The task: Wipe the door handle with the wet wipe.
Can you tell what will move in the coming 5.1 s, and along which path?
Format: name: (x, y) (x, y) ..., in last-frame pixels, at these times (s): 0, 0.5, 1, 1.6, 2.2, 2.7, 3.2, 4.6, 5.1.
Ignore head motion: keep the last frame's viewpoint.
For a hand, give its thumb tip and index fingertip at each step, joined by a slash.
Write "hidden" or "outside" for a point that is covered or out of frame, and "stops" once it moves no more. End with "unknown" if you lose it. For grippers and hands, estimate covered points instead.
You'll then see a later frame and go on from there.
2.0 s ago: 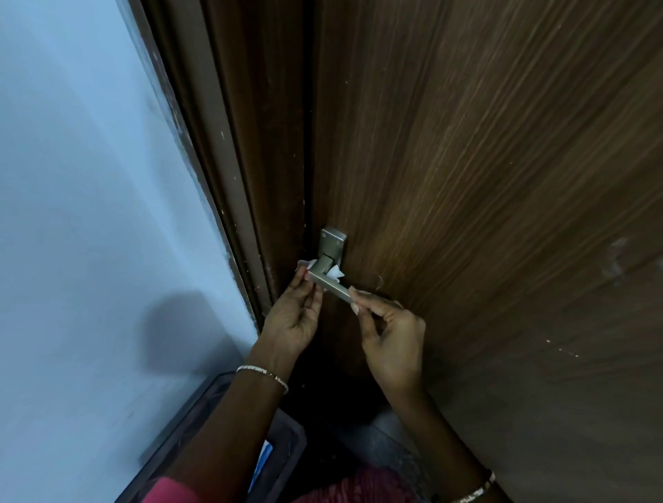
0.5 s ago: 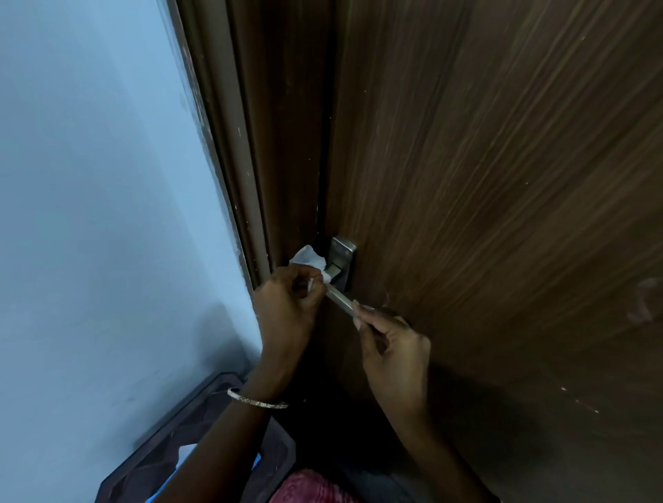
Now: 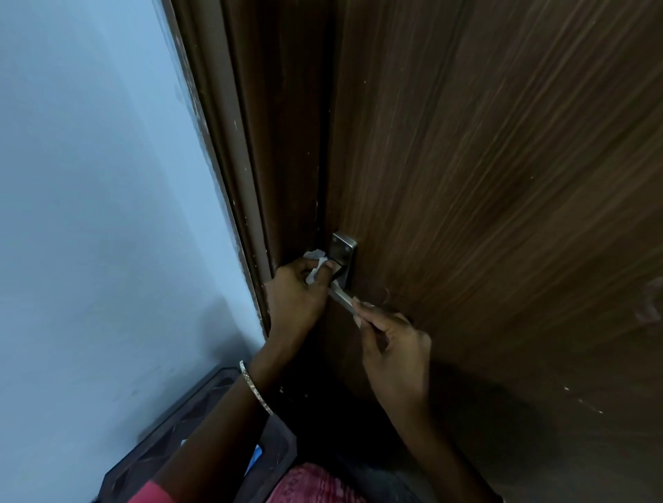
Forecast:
crumpled white wet wipe: (316, 263) (341, 296) (348, 299) (370, 314) (323, 275) (357, 302) (360, 305) (372, 308) (342, 326)
left hand: (327, 260)/(328, 266) (311, 288)/(321, 291) (329, 297)/(345, 299) (349, 316)/(363, 318) (301, 295)/(316, 284) (302, 291)/(317, 269) (301, 298)/(320, 271) (315, 314)/(320, 294) (343, 326)/(345, 321)
right hand: (362, 321)/(358, 298) (363, 320)/(358, 297) (366, 321)/(359, 298) (376, 319)/(360, 304) (330, 289)/(326, 264) (370, 324)/(358, 298) (365, 332)/(360, 315) (382, 323)/(378, 310) (373, 344)/(374, 327)

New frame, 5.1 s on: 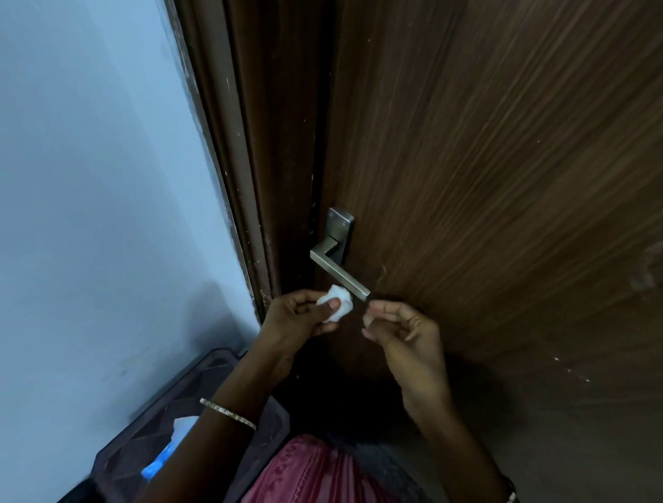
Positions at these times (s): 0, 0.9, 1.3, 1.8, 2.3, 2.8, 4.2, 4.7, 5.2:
crumpled white wet wipe: (337, 303) (374, 298) (365, 281) (380, 273) (345, 258) hidden (307, 255) (343, 256) (340, 252)
left hand: (338, 303)/(339, 298) (367, 314)/(382, 306) (362, 301)/(368, 290) (386, 283)/(379, 269) (335, 268)/(332, 262) (320, 267)/(322, 262) (303, 264)/(306, 259) (340, 244)/(338, 234) (341, 244)/(330, 235)
right hand: (367, 320)/(368, 304) (414, 303)/(403, 275) (429, 306)/(415, 286) (402, 313)/(401, 279) (369, 304)/(369, 272) (355, 308)/(363, 276) (369, 306)/(361, 278) (373, 308)/(361, 281) (375, 306)/(361, 279)

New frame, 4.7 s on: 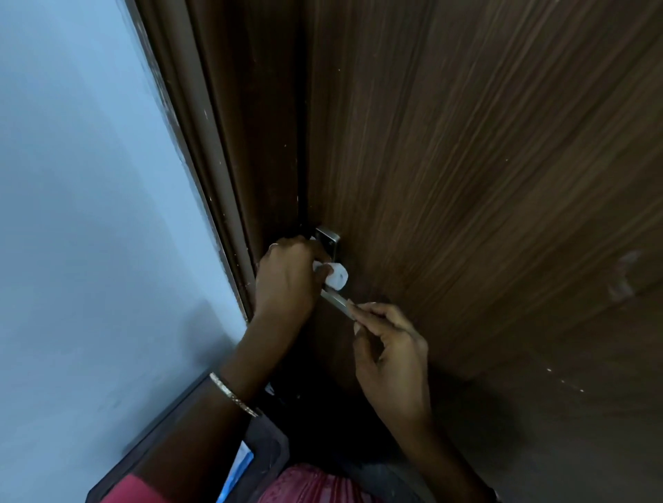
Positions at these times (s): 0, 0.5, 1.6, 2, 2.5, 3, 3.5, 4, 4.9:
crumpled white wet wipe: (333, 275) (330, 271) (318, 229) (315, 245) (312, 239) (324, 233) (316, 246) (320, 254) (305, 258)
left hand: (329, 262)/(326, 253) (331, 262)/(319, 254) (310, 230)/(309, 217) (303, 248)/(307, 248) (305, 245)/(303, 232) (309, 244)/(307, 229) (306, 244)/(308, 228) (310, 253)/(310, 245) (310, 281)/(320, 281)
right hand: (364, 326)/(351, 299) (367, 324)/(351, 297) (357, 324)/(348, 298) (352, 325)/(346, 298) (352, 326)/(345, 298) (350, 326)/(344, 297) (351, 329)/(346, 300) (352, 328)/(346, 300) (358, 326)/(348, 302)

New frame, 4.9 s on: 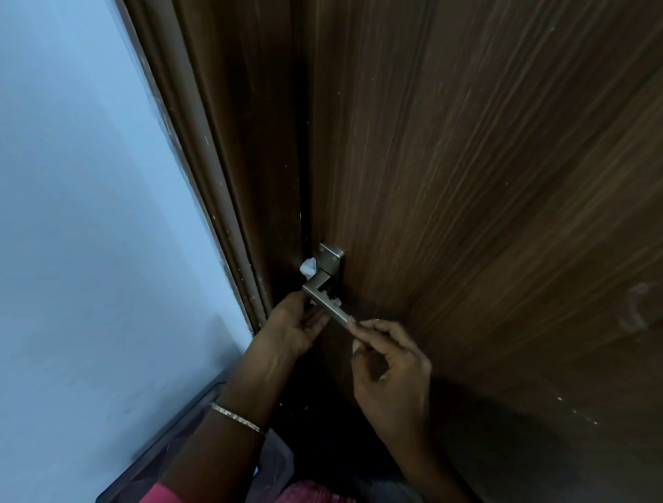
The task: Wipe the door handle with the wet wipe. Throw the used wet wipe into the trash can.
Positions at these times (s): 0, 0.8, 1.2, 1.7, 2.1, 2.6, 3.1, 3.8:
crumpled white wet wipe: (311, 272) (341, 302) (361, 315) (305, 290) (355, 334) outside outside outside
left hand: (316, 295)/(326, 295) (340, 319)/(353, 306) (351, 335)/(363, 335) (299, 348)/(312, 347) (288, 368)/(302, 365) outside/(204, 495) outside outside
right hand: (362, 344)/(352, 319) (365, 320)/(358, 290) (374, 317)/(370, 302) (318, 319)/(312, 292) (368, 354)/(359, 337) outside outside outside

